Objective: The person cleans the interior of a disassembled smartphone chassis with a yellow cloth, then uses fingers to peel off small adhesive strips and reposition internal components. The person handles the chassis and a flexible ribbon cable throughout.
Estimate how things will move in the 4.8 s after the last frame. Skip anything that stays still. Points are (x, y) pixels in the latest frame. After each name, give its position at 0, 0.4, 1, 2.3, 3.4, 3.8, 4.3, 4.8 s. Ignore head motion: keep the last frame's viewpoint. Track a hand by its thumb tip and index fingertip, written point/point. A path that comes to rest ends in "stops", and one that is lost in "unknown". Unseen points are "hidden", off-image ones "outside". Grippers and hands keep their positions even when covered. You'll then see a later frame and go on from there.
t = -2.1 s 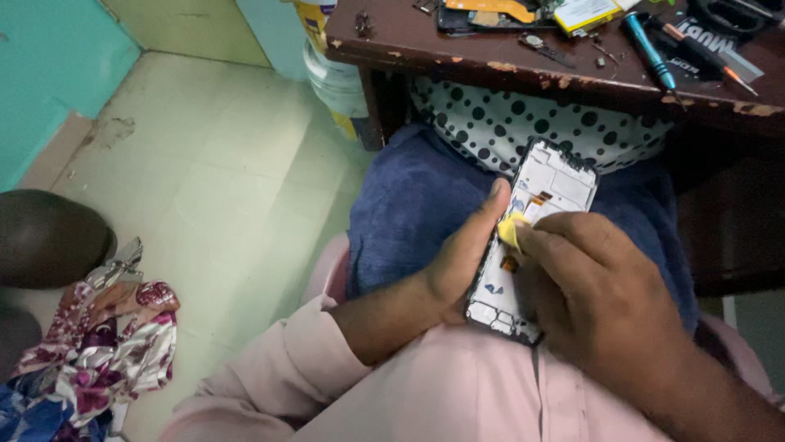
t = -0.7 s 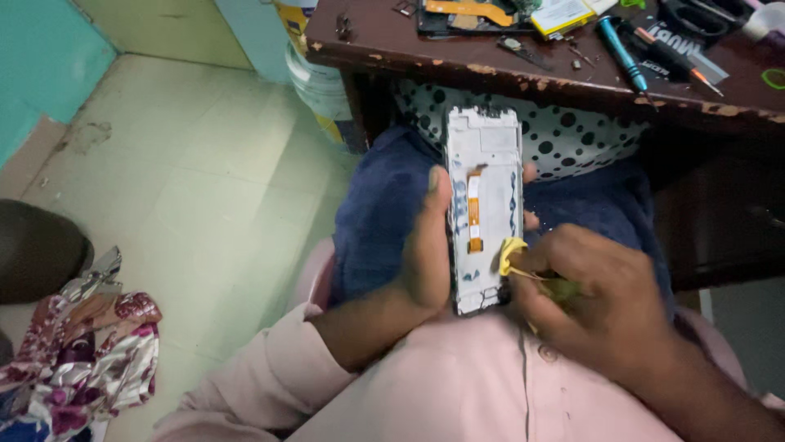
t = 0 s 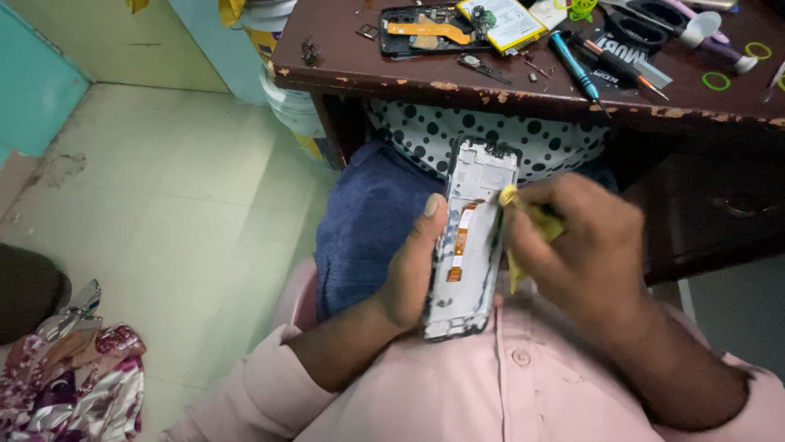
smartphone chassis with orange ribbon cable: (472, 239) (465, 253) (465, 258) (468, 266) (481, 274) (505, 282) (488, 263) (464, 189)
yellow cloth: (527, 227) (529, 182) (577, 229) (562, 255) (557, 242) (549, 261) (561, 306) (733, 93)
left hand: (430, 199)/(501, 210) (431, 195)/(509, 214) (434, 203)/(513, 226) (443, 212)/(515, 240) (476, 233)/(519, 219) (521, 299)/(531, 201) (507, 272)/(501, 175) (432, 183)/(493, 174)
right hand: (518, 210)/(525, 198) (543, 207)/(538, 188) (566, 195)/(573, 191) (574, 214)/(574, 203) (558, 215)/(562, 205) (565, 197)/(570, 200) (533, 253)/(533, 250) (703, 120)/(708, 116)

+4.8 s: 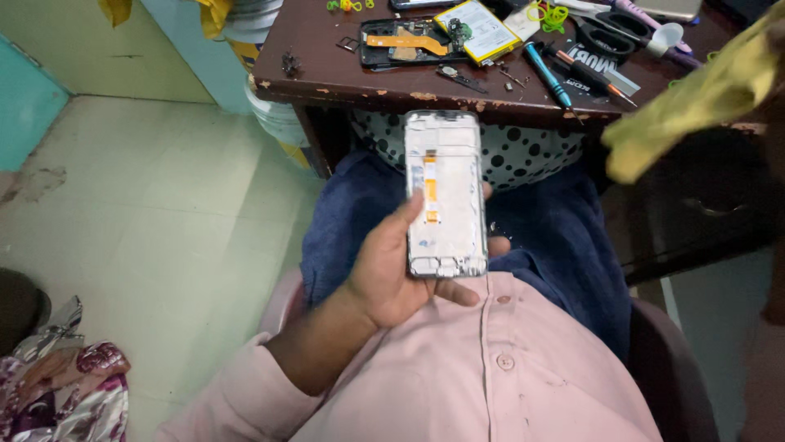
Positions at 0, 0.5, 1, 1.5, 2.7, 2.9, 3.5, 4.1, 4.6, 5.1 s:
smartphone chassis with orange ribbon cable: (445, 194) (473, 219) (481, 226) (481, 223) (481, 224) (483, 225) (487, 227) (462, 205) (480, 232) (494, 244)
yellow cloth: (693, 98) (699, 20) (668, 78) stops
thin dark metal strip: (512, 76) (512, 76) hidden hidden (520, 260) (512, 270) (512, 269) (542, 254) (541, 263) (511, 251)
left hand: (413, 188)/(473, 179) (436, 215)/(496, 200) (462, 243)/(480, 201) (488, 263)/(488, 223) (501, 284)/(491, 260) (501, 285)/(488, 274) (504, 287)/(490, 277) (452, 222)/(451, 193) (487, 282)/(481, 199) (496, 285)/(494, 211)
right hand: (671, 124)/(676, 120) (611, 66)/(617, 42) (513, 74)/(534, 74) (537, 222)/(530, 222) (531, 273)/(534, 264) (522, 283)/(526, 273) (529, 281)/(527, 271) (562, 255)/(565, 254) (565, 259)/(560, 256) (538, 238)/(530, 243)

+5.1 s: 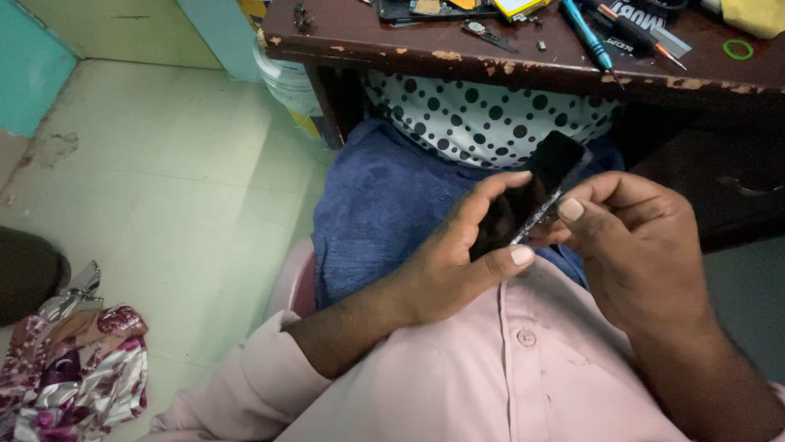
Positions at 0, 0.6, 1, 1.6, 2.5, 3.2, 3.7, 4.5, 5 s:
smartphone chassis with orange ribbon cable: (521, 211) (521, 211) (520, 213) (515, 215) (506, 203) (522, 205) (518, 210) (522, 213) (524, 214)
left hand: (523, 256)/(521, 176) (521, 254)/(519, 179) (521, 252)/(518, 182) (518, 255)/(514, 183) (511, 246)/(485, 163) (528, 265)/(492, 165) (524, 265)/(498, 165) (531, 271)/(502, 169) (530, 275)/(502, 172)
right hand: (571, 205)/(561, 210) (559, 216)/(553, 213) (551, 219)/(551, 213) (551, 222)/(555, 214) (530, 239)/(564, 189) (546, 236)/(577, 191) (547, 224)/(553, 211) (556, 234)/(563, 221) (555, 230)/(559, 220)

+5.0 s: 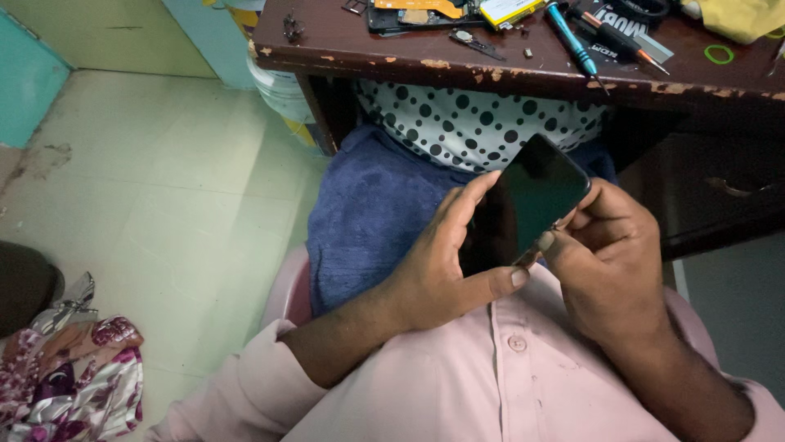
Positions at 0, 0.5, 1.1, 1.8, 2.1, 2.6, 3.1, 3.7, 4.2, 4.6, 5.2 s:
smartphone chassis with orange ribbon cable: (515, 217) (510, 216) (513, 218) (515, 218) (516, 220) (515, 220) (514, 223) (512, 226) (508, 225) (480, 220) (495, 281)
left hand: (521, 277)/(493, 176) (516, 273)/(491, 176) (518, 275)/(494, 176) (519, 277)/(495, 173) (522, 280)/(499, 176) (519, 279)/(499, 176) (519, 280)/(507, 182) (517, 280)/(509, 182) (512, 269)/(504, 180) (440, 196)/(500, 199) (495, 234)/(492, 263)
right hand: (546, 232)/(549, 223) (540, 229)/(551, 220) (545, 232)/(552, 220) (546, 231)/(552, 221) (542, 231)/(543, 219) (554, 237)/(553, 220) (553, 232)/(552, 224) (554, 230)/(556, 224) (549, 227)/(549, 224) (587, 204)/(592, 189) (565, 244)/(591, 215)

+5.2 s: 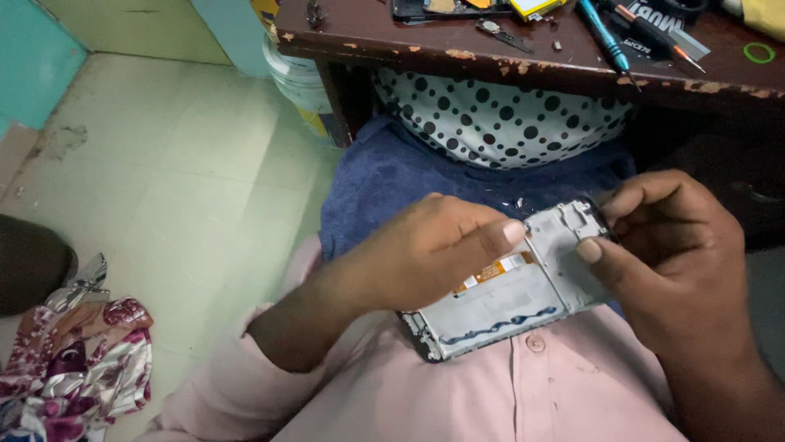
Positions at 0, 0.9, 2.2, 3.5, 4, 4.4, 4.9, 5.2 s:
smartphone chassis with orange ribbon cable: (509, 280) (512, 298) (517, 304) (514, 307) (515, 306) (514, 308) (501, 185) (504, 193)
left hand: (512, 231)/(506, 261) (536, 257)/(503, 284) (539, 273)/(500, 284) (533, 277)/(501, 285) (533, 279)/(498, 285) (529, 282)/(501, 281) (488, 191)/(482, 138) (500, 210)/(496, 144)
right hand: (583, 244)/(612, 215) (572, 258)/(610, 230) (564, 264)/(614, 232) (554, 267)/(594, 239) (548, 270)/(546, 256) (546, 272)/(544, 268) (536, 238)/(534, 190) (534, 242)/(534, 195)

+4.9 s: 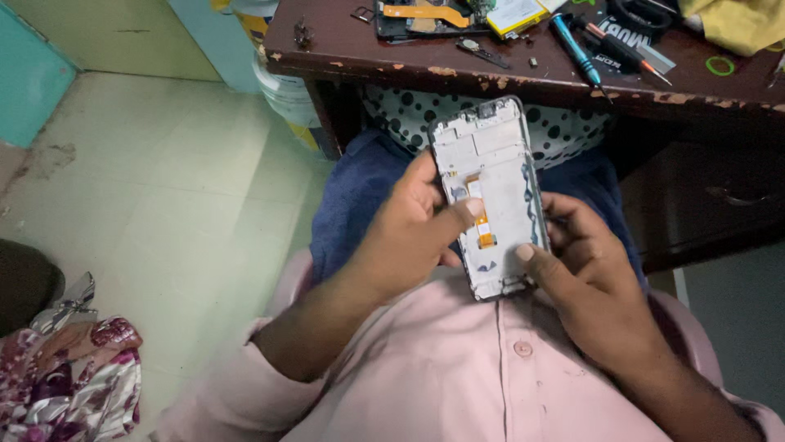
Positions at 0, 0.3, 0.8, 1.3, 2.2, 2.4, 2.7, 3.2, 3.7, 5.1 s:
smartphone chassis with orange ribbon cable: (491, 199) (494, 206) (466, 220) (465, 223) (475, 219) (469, 220) (472, 231) (488, 263) (488, 268) (486, 277)
small dark phone component: hidden hidden (524, 32) (524, 32) (524, 32) (542, 62) (567, 104) (632, 214) (609, 223) (576, 214)
left hand: (478, 205)/(472, 154) (489, 223)/(485, 160) (444, 210)/(455, 171) (417, 190)/(488, 174) (420, 188)/(501, 185) (414, 189)/(500, 178) (426, 186)/(517, 190) (447, 208)/(544, 237) (450, 211)/(534, 249) (475, 227)/(543, 256)
right hand: (524, 249)/(522, 203) (523, 253)/(523, 208) (549, 232)/(547, 201) (529, 233)/(534, 200) (531, 60)/(532, 43) (537, 69)/(545, 58) (591, 158)/(594, 143) (638, 223)/(650, 200) (621, 218)/(618, 224) (575, 225)/(592, 231)

